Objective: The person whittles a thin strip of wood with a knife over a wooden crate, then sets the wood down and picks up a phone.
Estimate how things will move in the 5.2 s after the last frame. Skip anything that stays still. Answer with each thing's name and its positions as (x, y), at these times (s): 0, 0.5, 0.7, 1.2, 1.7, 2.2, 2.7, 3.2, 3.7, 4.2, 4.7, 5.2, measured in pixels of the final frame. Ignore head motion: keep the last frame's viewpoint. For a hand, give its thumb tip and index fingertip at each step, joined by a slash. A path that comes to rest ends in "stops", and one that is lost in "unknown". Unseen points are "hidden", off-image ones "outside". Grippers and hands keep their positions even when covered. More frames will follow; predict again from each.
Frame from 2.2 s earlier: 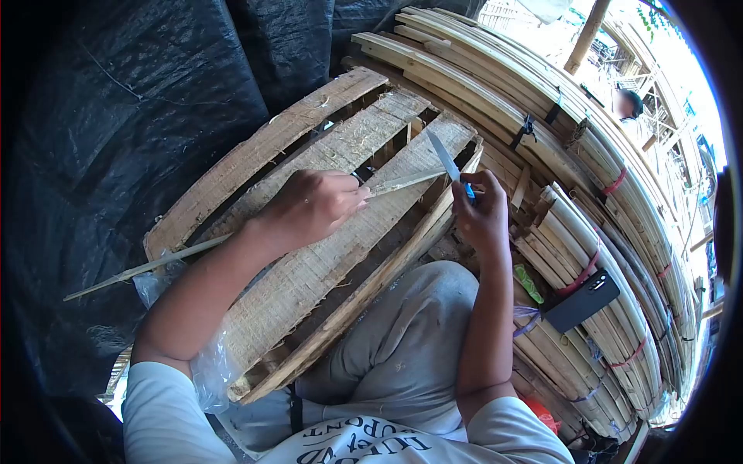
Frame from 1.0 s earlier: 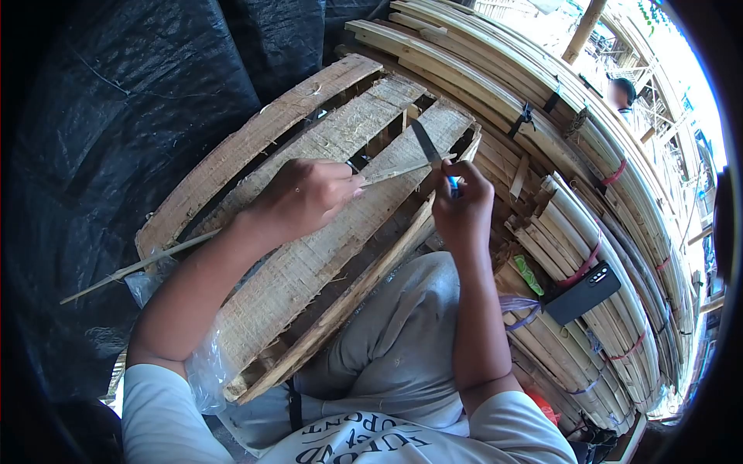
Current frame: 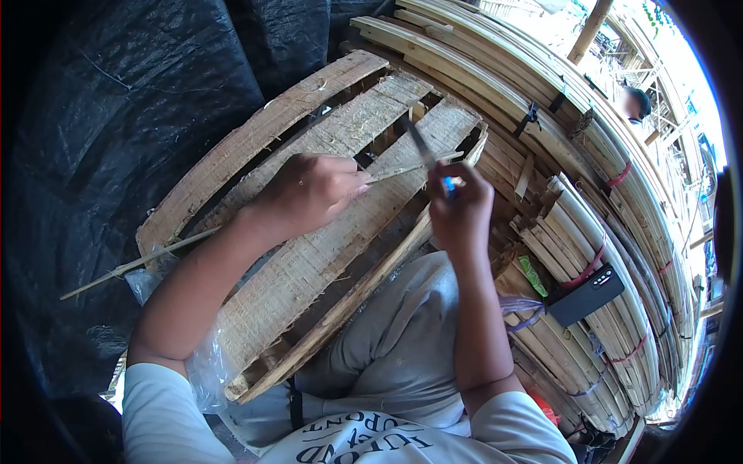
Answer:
blue-handled knife: (433, 164) (437, 160) (443, 160) (431, 161) (404, 165) (404, 171) (414, 170) (444, 157) (433, 159) (400, 165) (400, 165) (441, 156)
right hand: (432, 175)/(435, 173) (435, 179)/(436, 174) (440, 169)/(441, 166) (431, 174)/(433, 171) (416, 178)/(418, 172) (409, 186)/(414, 183) (416, 183)/(423, 186) (439, 175)/(442, 174) (432, 179)/(431, 173) (408, 177)/(409, 175) (416, 174)/(413, 176) (432, 166)/(434, 172)

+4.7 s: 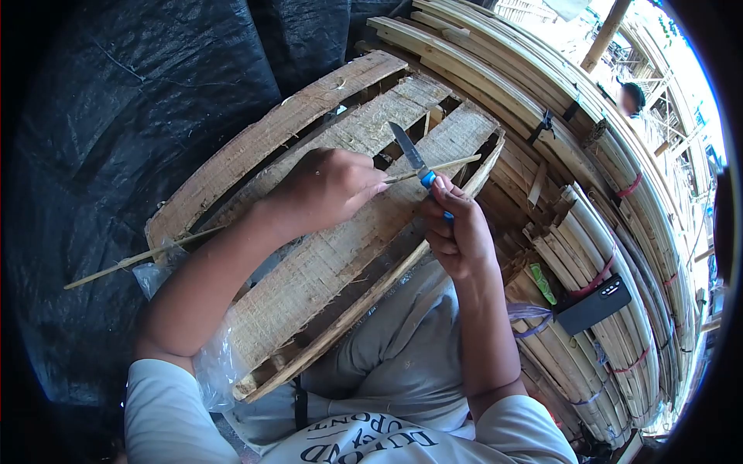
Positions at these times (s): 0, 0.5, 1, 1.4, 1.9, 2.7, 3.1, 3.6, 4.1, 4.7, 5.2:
blue-handled knife: (421, 169) (461, 162) (483, 157) (485, 157) (484, 159) (485, 158) (483, 163) (477, 162) (484, 158) (457, 162) (455, 163)
right hand: (437, 178)/(433, 181) (452, 172)/(453, 177) (488, 160)/(491, 158) (489, 162)/(492, 165) (487, 165)/(490, 170) (492, 163)/(493, 173) (488, 168)/(491, 180) (484, 164)/(487, 179) (489, 158)/(489, 170) (466, 169)/(465, 181) (466, 168)/(464, 181)

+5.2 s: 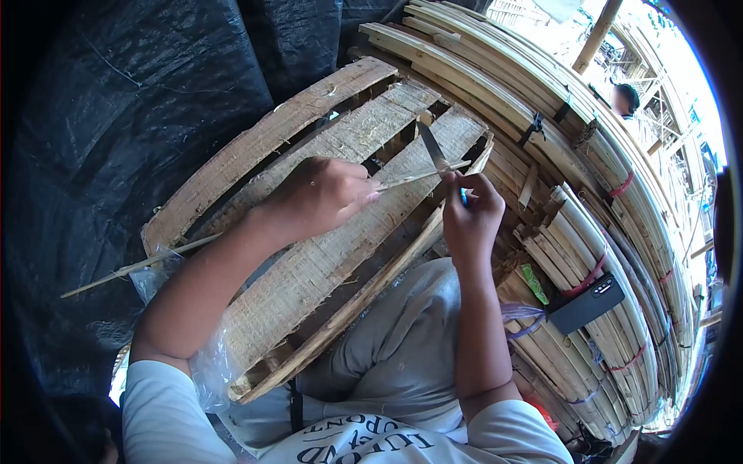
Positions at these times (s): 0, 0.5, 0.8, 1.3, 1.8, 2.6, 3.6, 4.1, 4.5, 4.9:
blue-handled knife: (442, 166) (440, 167) (439, 166) (429, 170) (413, 178) (413, 177) (413, 181) (423, 167) (416, 168) (428, 166)
right hand: (453, 171)/(451, 183) (446, 175)/(448, 188) (447, 178)/(446, 183) (438, 175)/(439, 187) (420, 184)/(422, 196) (417, 187)/(420, 198) (423, 185)/(421, 197) (405, 184)/(415, 191) (409, 182)/(413, 178) (413, 180)/(411, 184)

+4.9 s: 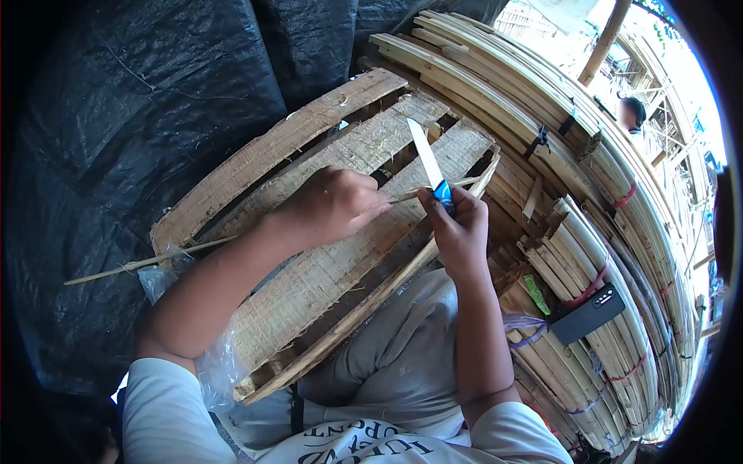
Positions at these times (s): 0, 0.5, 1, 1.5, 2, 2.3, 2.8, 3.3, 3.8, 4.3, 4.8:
blue-handled knife: (437, 179) (464, 181) (441, 145) (473, 172) (475, 179) (473, 181) (470, 181) (481, 178) (482, 176) (475, 178) (474, 181)
right hand: (421, 191)/(419, 196) (443, 191)/(440, 197) (437, 159)/(454, 140) (481, 177)/(482, 181) (475, 185)/(479, 202) (477, 184)/(483, 201) (470, 184)/(473, 199) (483, 183)/(481, 213) (485, 178)/(482, 208) (479, 185)/(482, 215) (475, 188)/(476, 216)

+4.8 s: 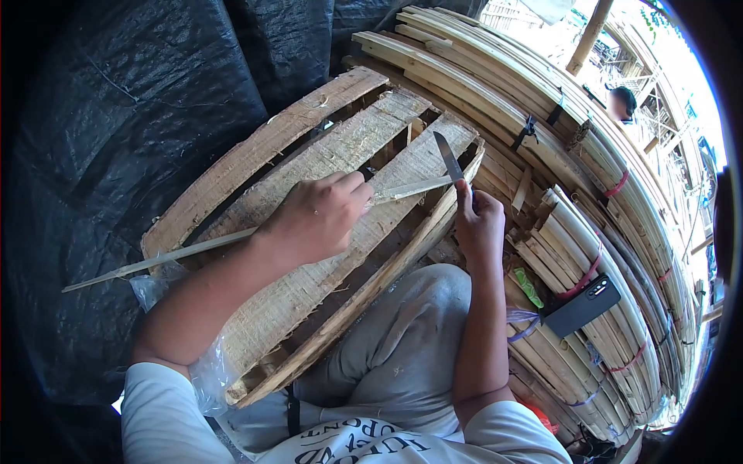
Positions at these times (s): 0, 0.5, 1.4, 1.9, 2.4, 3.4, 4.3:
blue-handled knife: (456, 175) (444, 179) (458, 169) (453, 170) (429, 181) (447, 174) (441, 177)
left hand: (352, 212)/(363, 200) (374, 207)/(381, 190) (372, 203)/(367, 194) stops
right hand: (458, 182)/(461, 211) (449, 187)/(452, 212) (462, 177)/(464, 169) (456, 173)/(460, 177) (432, 187)/(434, 193) (451, 177)/(461, 195) (447, 182)/(455, 202)

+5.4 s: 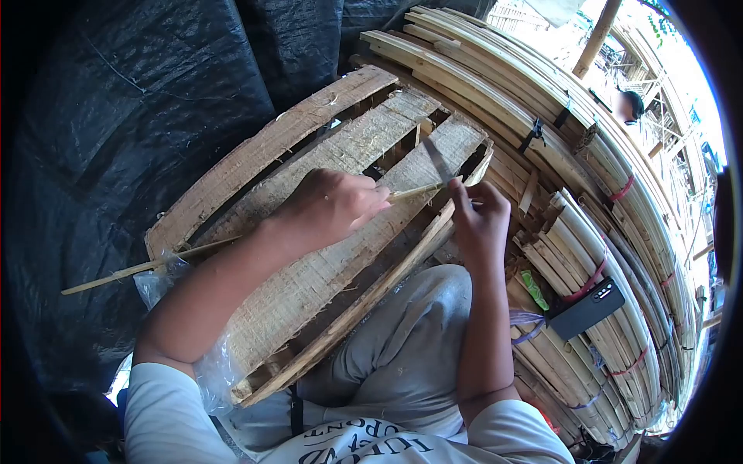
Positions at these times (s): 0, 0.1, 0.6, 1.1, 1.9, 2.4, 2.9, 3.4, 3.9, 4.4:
blue-handled knife: (447, 176) (435, 180) (453, 173) (452, 182) (444, 185) (448, 181) (446, 179) (424, 186) (409, 189) (438, 182)
right hand: (452, 180)/(456, 200) (441, 182)/(445, 202) (457, 177)/(459, 195) (452, 191)/(461, 196) (447, 193)/(450, 205) (449, 188)/(454, 199) (447, 184)/(451, 194) (434, 193)/(437, 200) (413, 203)/(420, 212) (434, 191)/(439, 200)

